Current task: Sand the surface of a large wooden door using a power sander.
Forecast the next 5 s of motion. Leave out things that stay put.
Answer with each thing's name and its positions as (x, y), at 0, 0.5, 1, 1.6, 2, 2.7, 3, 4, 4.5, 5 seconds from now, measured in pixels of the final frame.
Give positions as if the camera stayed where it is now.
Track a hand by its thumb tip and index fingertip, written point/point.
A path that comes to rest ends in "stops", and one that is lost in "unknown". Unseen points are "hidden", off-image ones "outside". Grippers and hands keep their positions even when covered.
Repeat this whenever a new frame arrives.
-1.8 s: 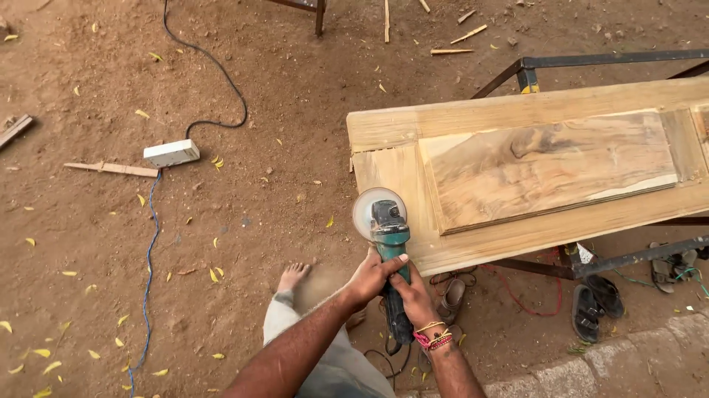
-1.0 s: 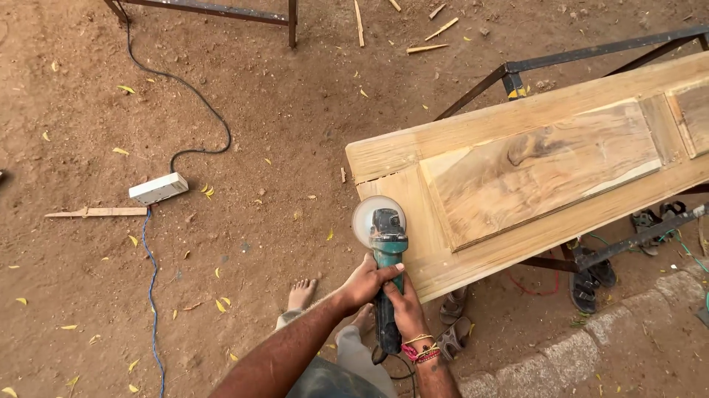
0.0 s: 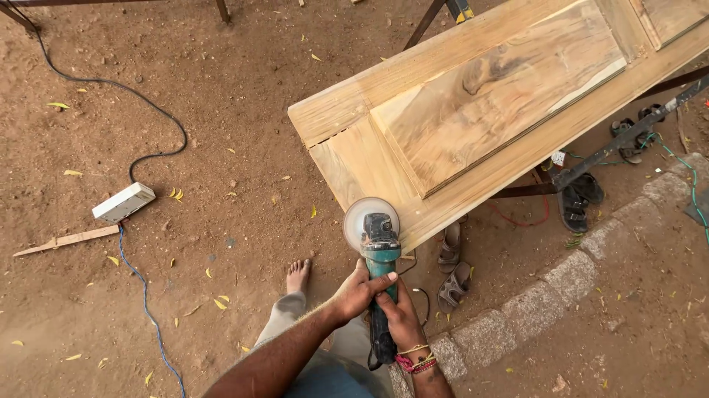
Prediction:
teal and black disc sander: (380, 270) (348, 172) (368, 219) (353, 197) (333, 221) (377, 306) (418, 293) (414, 266) (401, 257) (338, 159)
left hand: (392, 273)/(379, 262) (362, 166)/(358, 171) (378, 219)/(373, 216) (363, 197)/(355, 195) (343, 220)/(339, 219) (389, 309)/(377, 286) (430, 298)/(411, 276) (427, 266)/(406, 254) (412, 255)/(395, 244) (347, 152)/(350, 161)
right hand: (380, 287)/(380, 269) (353, 185)/(351, 173) (366, 239)/(363, 228) (351, 211)/(350, 198) (333, 238)/(334, 227) (376, 324)/(378, 300) (417, 313)/(412, 294) (425, 285)/(418, 264) (406, 273)/(398, 256) (346, 169)/(339, 170)

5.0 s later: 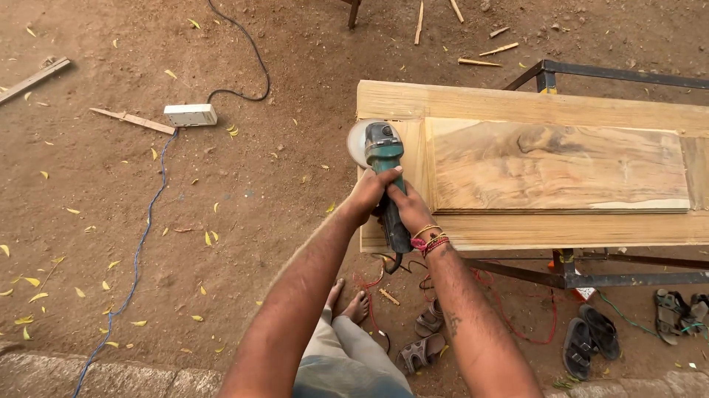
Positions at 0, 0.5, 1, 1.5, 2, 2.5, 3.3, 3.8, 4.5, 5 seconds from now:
teal and black disc sander: (387, 175) (388, 299) (447, 310) (551, 301) (487, 314) (466, 319) (634, 315) (495, 302) (447, 298) (589, 307)
left hand: (397, 170)/(396, 181) (402, 301)/(395, 287) (462, 310)/(450, 300) (574, 303)/(551, 297) (504, 314)/(490, 307) (482, 322)/(469, 310) (667, 320)/(625, 308) (511, 302)/(490, 289) (462, 296)/(448, 290) (616, 309)/(585, 296)
right hand: (390, 186)/(383, 186) (389, 317)/(389, 304) (450, 329)/(444, 311) (552, 319)/(538, 306) (497, 335)/(486, 312) (479, 344)/(468, 319) (638, 326)/(621, 313) (506, 316)/(494, 297) (462, 316)/(449, 305) (602, 327)/(579, 314)

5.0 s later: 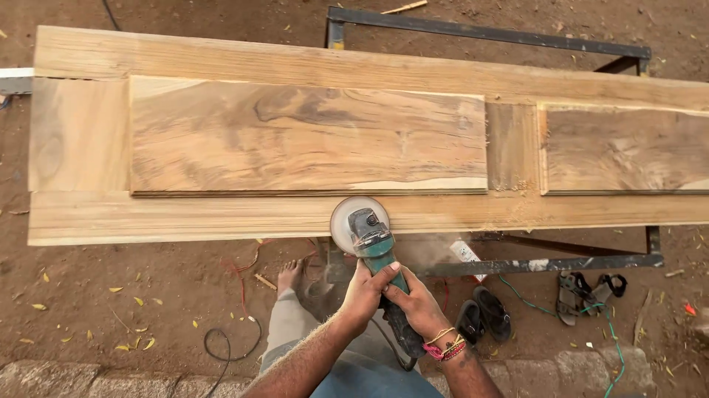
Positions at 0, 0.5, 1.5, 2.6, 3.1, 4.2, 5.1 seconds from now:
teal and black disc sander: (380, 264) (498, 255) (321, 273) (478, 263) (340, 278) (525, 267) (518, 206)
left hand: (393, 265)/(384, 252) (518, 257)/(493, 250) (328, 274)/(328, 263) (497, 267)/(480, 261) (353, 281)/(352, 275) (547, 267)/(519, 254) (536, 208)/(515, 204)
right hand: (385, 286)/(382, 273) (497, 272)/(485, 262) (327, 299)/(328, 276) (477, 281)/(469, 266) (346, 301)/(347, 278) (532, 283)/(522, 267) (524, 222)/(508, 216)

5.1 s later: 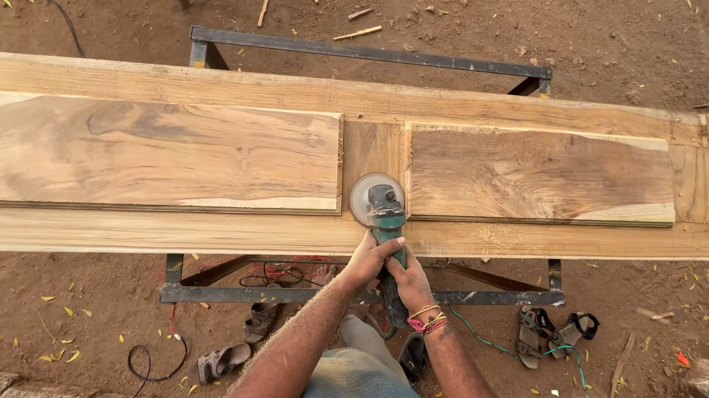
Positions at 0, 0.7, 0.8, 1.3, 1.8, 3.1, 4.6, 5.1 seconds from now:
teal and black disc sander: (388, 237) (381, 179) (382, 172) (377, 150) (372, 154) (369, 201) (376, 144) (374, 177)
left hand: (399, 240)/(392, 234) (394, 175)/(385, 181) (391, 167)/(384, 174) (388, 144)/(383, 153) (382, 146)/(381, 155) (375, 196)/(376, 198) (386, 137)/(388, 146) (384, 173)/(382, 179)
right hand: (387, 254)/(383, 247) (384, 193)/(378, 194) (384, 184)/(379, 182) (380, 160)/(377, 165) (373, 166)/(374, 171) (370, 217)/(371, 214) (376, 154)/(369, 158) (373, 190)/(367, 188)

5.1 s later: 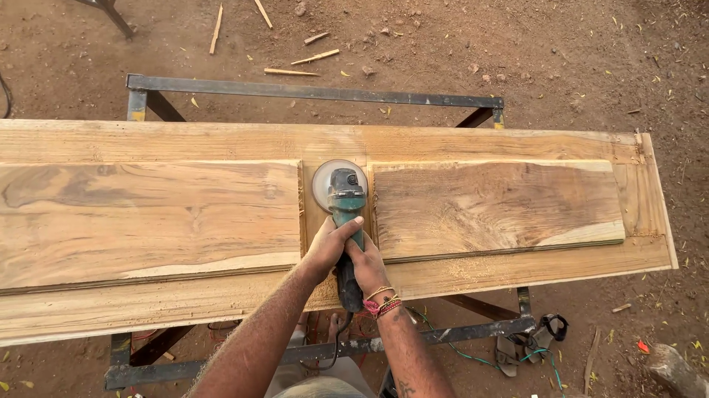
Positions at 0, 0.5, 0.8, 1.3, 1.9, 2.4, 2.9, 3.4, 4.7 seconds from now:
teal and black disc sander: (347, 221) (351, 302) (340, 345) (350, 333) (339, 314) (341, 227) (348, 312) (345, 275) (342, 332)
left hand: (358, 218)/(356, 221) (363, 305)/(354, 296) (350, 350)/(343, 327) (359, 339)/(351, 324) (346, 316)/(346, 299) (347, 226)/(348, 226) (355, 314)/(355, 297) (352, 277)/(348, 269) (354, 334)/(343, 321)
right hand: (347, 236)/(341, 230) (351, 322)/(348, 306) (340, 366)/(340, 344) (349, 355)/(348, 333) (337, 337)/(344, 313) (341, 244)/(340, 240) (348, 335)/(353, 315) (343, 293)/(346, 280) (341, 353)/(340, 330)

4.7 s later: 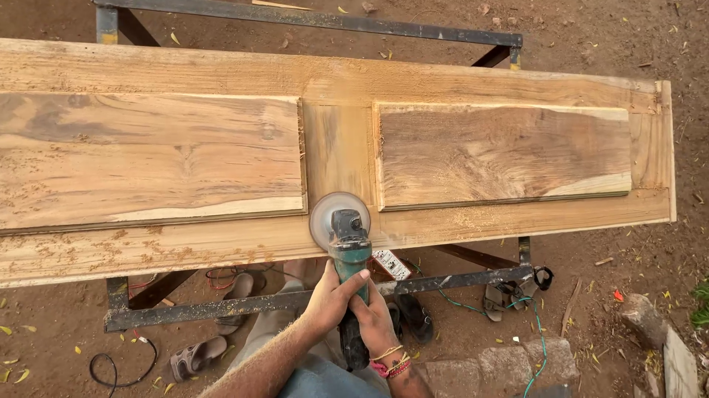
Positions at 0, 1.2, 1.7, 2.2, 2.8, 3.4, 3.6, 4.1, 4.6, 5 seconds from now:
teal and black disc sander: (351, 271) (349, 251) (342, 266) (355, 280) (354, 257) (346, 236) (345, 202) (343, 259) (343, 268) (334, 223)
left hand: (364, 271)/(351, 261) (361, 255)/(350, 246) (356, 269)/(346, 256) (367, 283)/(360, 265) (365, 261)/(358, 246) (357, 240)/(351, 233) (355, 199)/(352, 195) (351, 262)/(344, 246) (351, 269)/(345, 254) (340, 223)/(342, 215)
right hand: (351, 290)/(348, 270) (344, 273)/(341, 259) (339, 288)/(337, 272) (352, 304)/(352, 283) (351, 278)/(348, 265) (345, 257)/(345, 243) (343, 220)/(340, 211) (342, 282)/(340, 267) (340, 289)/(344, 272) (330, 246)/(337, 234)

